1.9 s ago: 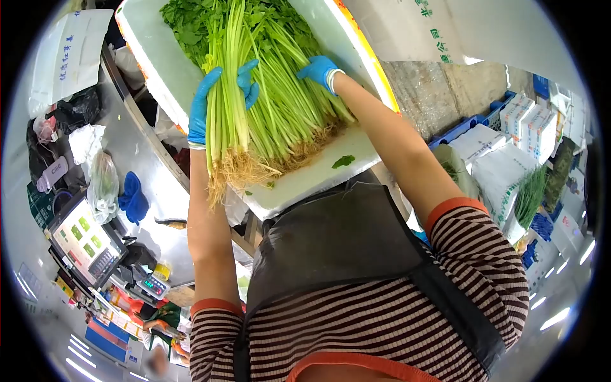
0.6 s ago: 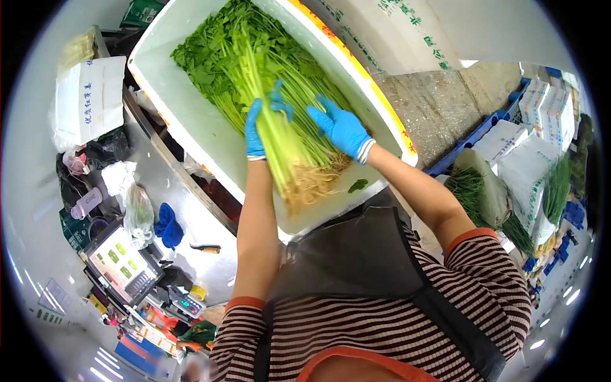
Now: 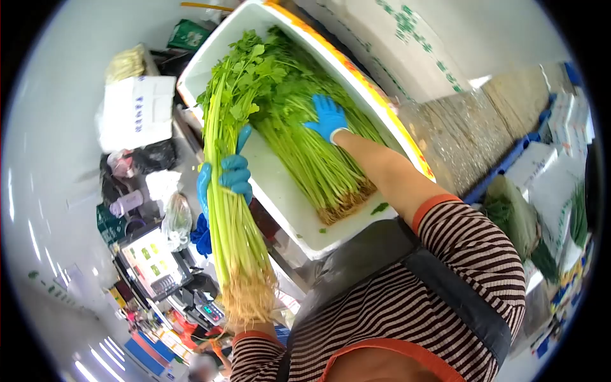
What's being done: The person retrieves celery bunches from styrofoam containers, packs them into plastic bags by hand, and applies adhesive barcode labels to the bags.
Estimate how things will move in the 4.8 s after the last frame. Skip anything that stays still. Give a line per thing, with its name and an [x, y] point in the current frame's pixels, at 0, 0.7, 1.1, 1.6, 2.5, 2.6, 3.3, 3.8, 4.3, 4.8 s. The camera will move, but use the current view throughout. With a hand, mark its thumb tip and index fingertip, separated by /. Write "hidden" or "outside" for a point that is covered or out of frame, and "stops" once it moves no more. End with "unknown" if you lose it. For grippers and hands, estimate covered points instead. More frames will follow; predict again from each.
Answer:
large celery bunch: [227, 172] [313, 138] [301, 198] [323, 364] outside outside [339, 324] [342, 339] [356, 354] [371, 367]
clear plastic bag: hidden [315, 333] [315, 333] [315, 333] [336, 333] [330, 333] [337, 339] stops
left hand: [211, 159]/[252, 131] [340, 194]/[293, 178] [340, 280]/[325, 267] [374, 381]/outside outside outside outside outside [443, 359]/[441, 355] [449, 344]/[447, 341]
right hand: [305, 125]/[314, 95] [308, 143]/[292, 164] [296, 237]/[261, 230] outside/[311, 381] outside outside [322, 335]/[317, 334] [343, 356]/[338, 355] outside [373, 373]/[372, 369]

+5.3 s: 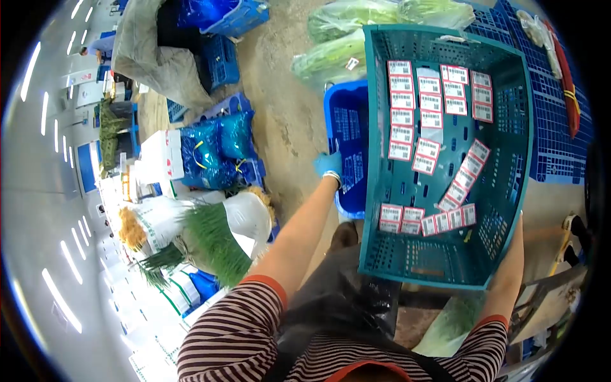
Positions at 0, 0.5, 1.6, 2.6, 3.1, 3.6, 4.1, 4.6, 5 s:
green crate with barcode labels: [441, 158] [441, 155] [421, 153] [403, 135] [392, 127] [348, 13] [348, 13] [348, 13] hidden
blue plastic basket: [368, 151] [360, 154] [316, 163] [304, 92] [351, 51] [383, 27] [383, 27] [383, 27] hidden
left hand: [334, 152]/[326, 152] [332, 150]/[334, 143] [311, 182]/[313, 180] [318, 144]/[323, 138] [319, 157]/[325, 151] [331, 292]/[333, 284] [367, 190]/[372, 182] [392, 281]/[394, 278] [390, 350]/[392, 345]
right hand: [511, 187]/[505, 183] [512, 190]/[505, 187] [507, 163]/[498, 159] [501, 185]/[494, 180] [497, 192]/[498, 180] [431, 307]/[428, 303] [345, 333]/[346, 326] [295, 318]/[295, 316] [310, 376]/[312, 372]

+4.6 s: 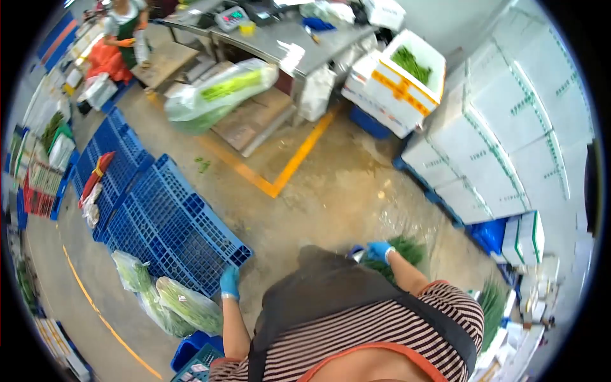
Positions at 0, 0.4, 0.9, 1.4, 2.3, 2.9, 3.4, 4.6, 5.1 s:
large celery bunch: hidden hidden hidden hidden hidden hidden hidden [434, 63] [464, 47]
left hand: [236, 269]/[235, 267] [249, 203]/[251, 199] [296, 71]/[297, 72] [411, 52]/[413, 58] [402, 87]/[398, 90] [400, 73]/[392, 75] [416, 78]/[415, 87] [421, 78]/[419, 80] [416, 87]/[419, 87]
right hand: [367, 248]/[366, 249] [402, 142]/[398, 146] [436, 73]/[431, 72] [415, 93]/[411, 101] [407, 79]/[405, 96] [418, 81]/[413, 87] [414, 75]/[414, 85] [435, 66]/[432, 71] [464, 46]/[461, 53]

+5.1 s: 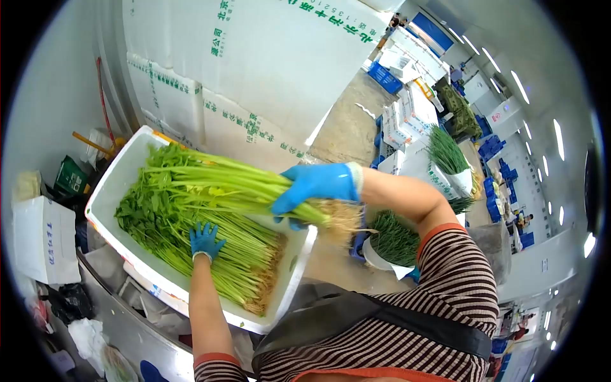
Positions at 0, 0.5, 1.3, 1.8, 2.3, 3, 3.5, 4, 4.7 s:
large celery bunch: [243, 186] [209, 189] [220, 228] [195, 335] outside outside outside outside outside
left hand: [225, 240]/[215, 226] [238, 248]/[234, 245] [233, 228]/[228, 207] [255, 340]/[223, 314] outside outside outside outside outside
right hand: [276, 211]/[272, 210] [269, 235]/[263, 223] [296, 254]/[274, 210] [282, 322]/[249, 297] outside outside outside outside outside

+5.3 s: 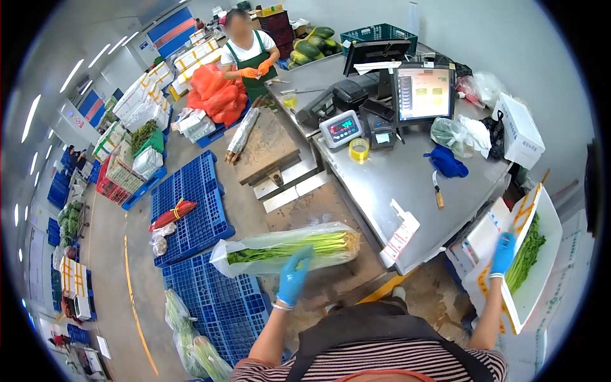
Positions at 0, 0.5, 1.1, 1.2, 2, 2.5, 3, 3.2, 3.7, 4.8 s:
small celery bunch: hidden hidden hidden hidden [523, 271] [520, 276] [513, 272] [516, 270] [538, 253] [545, 262]
left hand: [308, 261]/[309, 248] [434, 253]/[435, 243] [447, 262]/[449, 254] [447, 263]/[449, 255] [440, 267]/[441, 260] [442, 272]/[445, 264] [448, 272]/[450, 264] [449, 272]/[451, 264] [444, 273]/[446, 264] [526, 262]/[532, 256]
right hand: [501, 241]/[504, 235] [494, 274]/[492, 278] [506, 269]/[508, 280] [508, 265]/[511, 274] [514, 275]/[509, 282] [510, 283]/[507, 288] [503, 274]/[504, 281] [508, 275]/[506, 278] [538, 257]/[532, 255] [534, 270]/[530, 269]

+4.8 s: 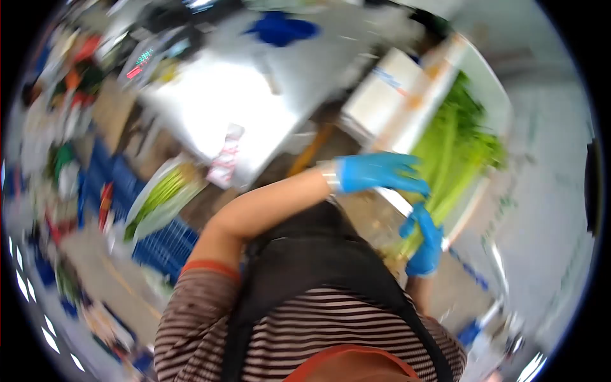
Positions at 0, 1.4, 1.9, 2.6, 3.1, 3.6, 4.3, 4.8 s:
small celery bunch: [449, 199] [155, 199] [154, 196] [154, 196] hidden hidden hidden hidden
few leafy celery stalks: hidden hidden hidden [141, 204] [99, 234] [103, 125] hidden hidden
single celery stalk: hidden hidden hidden hidden hidden [153, 184] [116, 201] [122, 237]
left hand: [397, 195]/[418, 179] [113, 241]/[102, 232] [124, 257]/[121, 248] [145, 235]/[142, 226] [159, 190]/[154, 182] [154, 202]/[151, 194] [117, 228]/[113, 219] [117, 255]/[110, 248]
right hand: [421, 210]/[418, 198] [164, 187]/[165, 182] [162, 204]/[160, 196] [145, 192]/[146, 188] [103, 229]/[97, 224] [108, 207]/[110, 160] [180, 168]/[161, 139] [142, 212]/[141, 205]

